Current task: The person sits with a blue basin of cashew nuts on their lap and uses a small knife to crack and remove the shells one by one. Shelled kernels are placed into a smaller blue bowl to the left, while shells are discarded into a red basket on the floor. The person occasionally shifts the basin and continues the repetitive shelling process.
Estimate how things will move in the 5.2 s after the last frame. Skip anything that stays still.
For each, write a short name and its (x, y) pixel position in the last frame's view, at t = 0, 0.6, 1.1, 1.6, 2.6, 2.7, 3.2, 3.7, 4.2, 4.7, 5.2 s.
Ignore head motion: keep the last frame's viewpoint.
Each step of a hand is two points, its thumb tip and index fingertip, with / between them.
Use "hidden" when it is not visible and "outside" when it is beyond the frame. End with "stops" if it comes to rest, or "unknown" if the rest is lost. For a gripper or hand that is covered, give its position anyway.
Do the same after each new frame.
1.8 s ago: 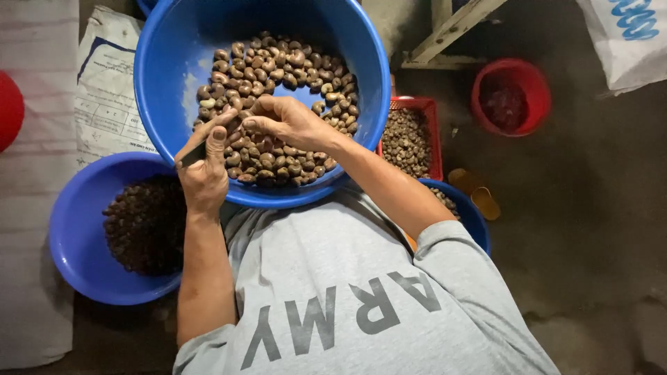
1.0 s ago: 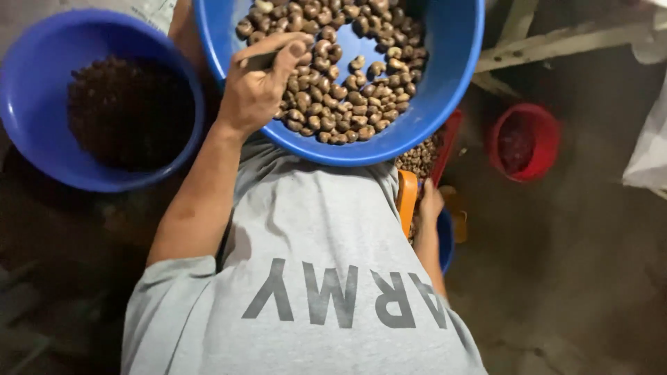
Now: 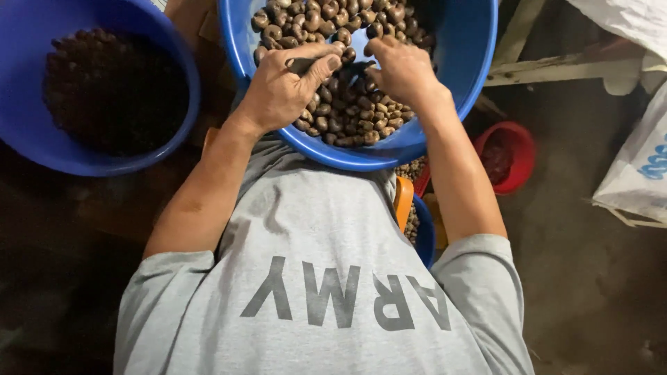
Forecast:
small knife: (303, 65) (306, 55) (312, 55) (300, 55) (295, 70) (291, 63) (294, 66) (294, 71) (300, 79) (295, 77) (299, 65)
brown cashew nut: hidden (356, 53) (375, 46) (364, 43) (349, 59) (349, 58) (340, 64) (340, 66) (349, 65) (355, 69) hidden
left hand: (337, 63)/(341, 49) (349, 49)/(355, 36) (358, 55)/(365, 44) (348, 53)/(356, 40) (338, 73)/(347, 60) (333, 64)/(341, 50) (335, 65)/(341, 52) (333, 71)/(341, 54) (341, 87)/(353, 69) (338, 78)/(346, 60) (343, 61)/(348, 51)
right hand: (373, 68)/(373, 46) (359, 65)/(364, 47) (368, 57)/(368, 40) (357, 62)/(365, 24) (344, 73)/(349, 39) (348, 75)/(348, 40) (337, 78)/(345, 46) (340, 80)/(343, 50) (358, 77)/(344, 54) (359, 86)/(352, 55) (463, 153)/(457, 148)

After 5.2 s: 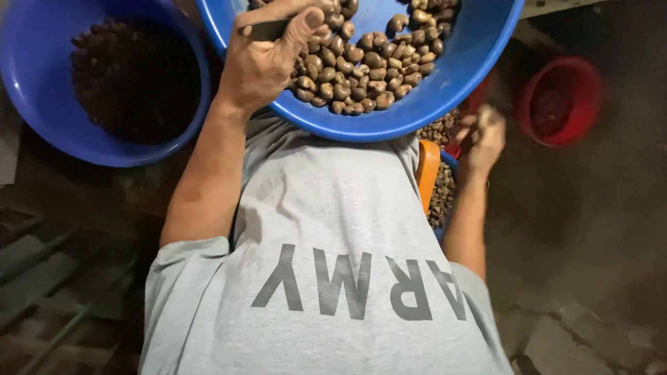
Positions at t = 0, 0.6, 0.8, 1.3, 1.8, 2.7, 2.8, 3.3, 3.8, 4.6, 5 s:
small knife: (270, 29) (270, 30) (268, 30) (271, 35) (266, 31) (270, 47) (267, 41) (268, 45) (265, 36) (285, 31) (297, 34)
brown cashew nut: hidden hidden hidden hidden (336, 13) (328, 26) (328, 25) (331, 26) (337, 21) hidden hidden
left hand: (320, 18)/(328, 4) (317, 20)/(325, 3) (316, 22)/(322, 2) (311, 28)/(318, 11) (304, 25)/outside (321, 49)/(327, 25) (316, 39)/(322, 11) (320, 42)/(327, 14) (317, 37)/(326, 8) (339, 22)/(343, 8) (348, 27)/(353, 10)
right hand: (489, 114)/(483, 107) (488, 132)/(493, 121) (496, 74)/(510, 44) (344, 36)/(346, 14) (342, 27)/outside (327, 44)/(330, 11) (329, 44)/(330, 12) (323, 45)/(330, 11) (335, 35)/(338, 5) unknown

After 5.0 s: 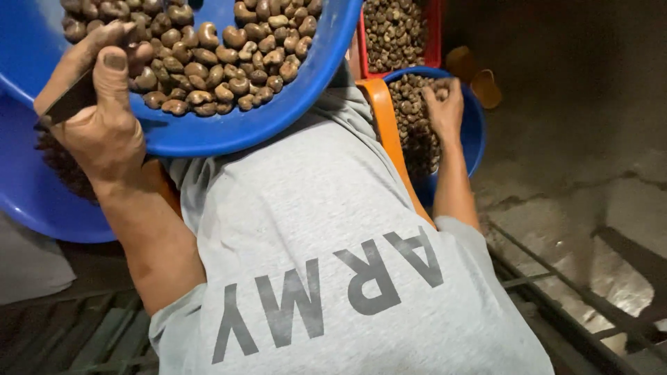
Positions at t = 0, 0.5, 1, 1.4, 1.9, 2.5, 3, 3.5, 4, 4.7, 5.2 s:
small knife: (73, 100) (85, 96) (96, 119) (90, 126) (74, 135) (58, 142) (43, 145) (44, 143) (57, 138) (55, 131) (51, 131)
brown cashew nut: hidden hidden hidden hidden (147, 46) (102, 67) (102, 79) (105, 75) (110, 72) (112, 66) (115, 65)
left hand: (120, 51)/(113, 28) (129, 53)/(124, 31) (133, 84)/(123, 61) (115, 98)/(104, 76) (98, 100)/(81, 74) (98, 110)/(89, 76) (82, 108)/(79, 78) (86, 105)/(85, 76) (99, 103)/(96, 74) (98, 97)/(97, 71) (96, 96)/(91, 63)
right hand: (427, 89)/(437, 85) outside (223, 3)/outside (233, 18)/(237, 0) (161, 53)/(150, 32) (123, 78)/(94, 42) (127, 96)/(102, 57) (128, 91)/(101, 52) (132, 89)/(103, 46) (135, 87)/(110, 43) (137, 86)/(120, 42)

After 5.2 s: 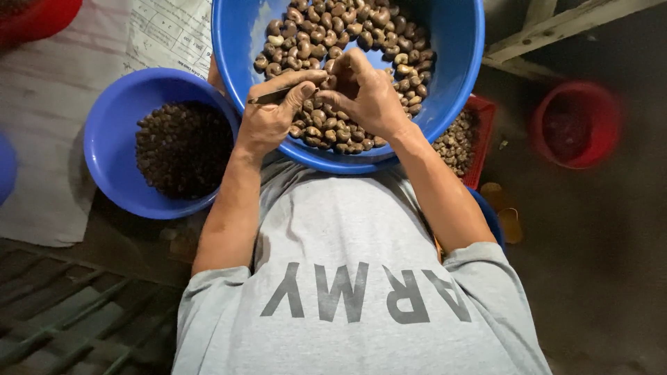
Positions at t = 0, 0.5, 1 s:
right hand: (320, 98)/(336, 71) (317, 98)/(336, 75) (417, 94)/(449, 86)

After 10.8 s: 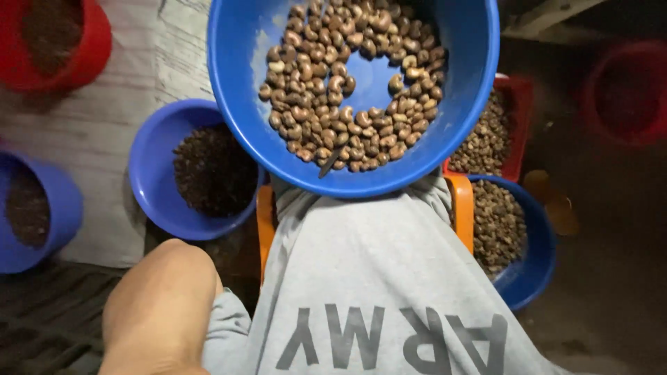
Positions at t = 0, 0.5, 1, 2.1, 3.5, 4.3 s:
small knife: (330, 161) (330, 161) hidden (320, 104) (307, 156) (291, 162)
brown cashew nut: hidden hidden hidden (387, 93) (356, 119) (356, 125)

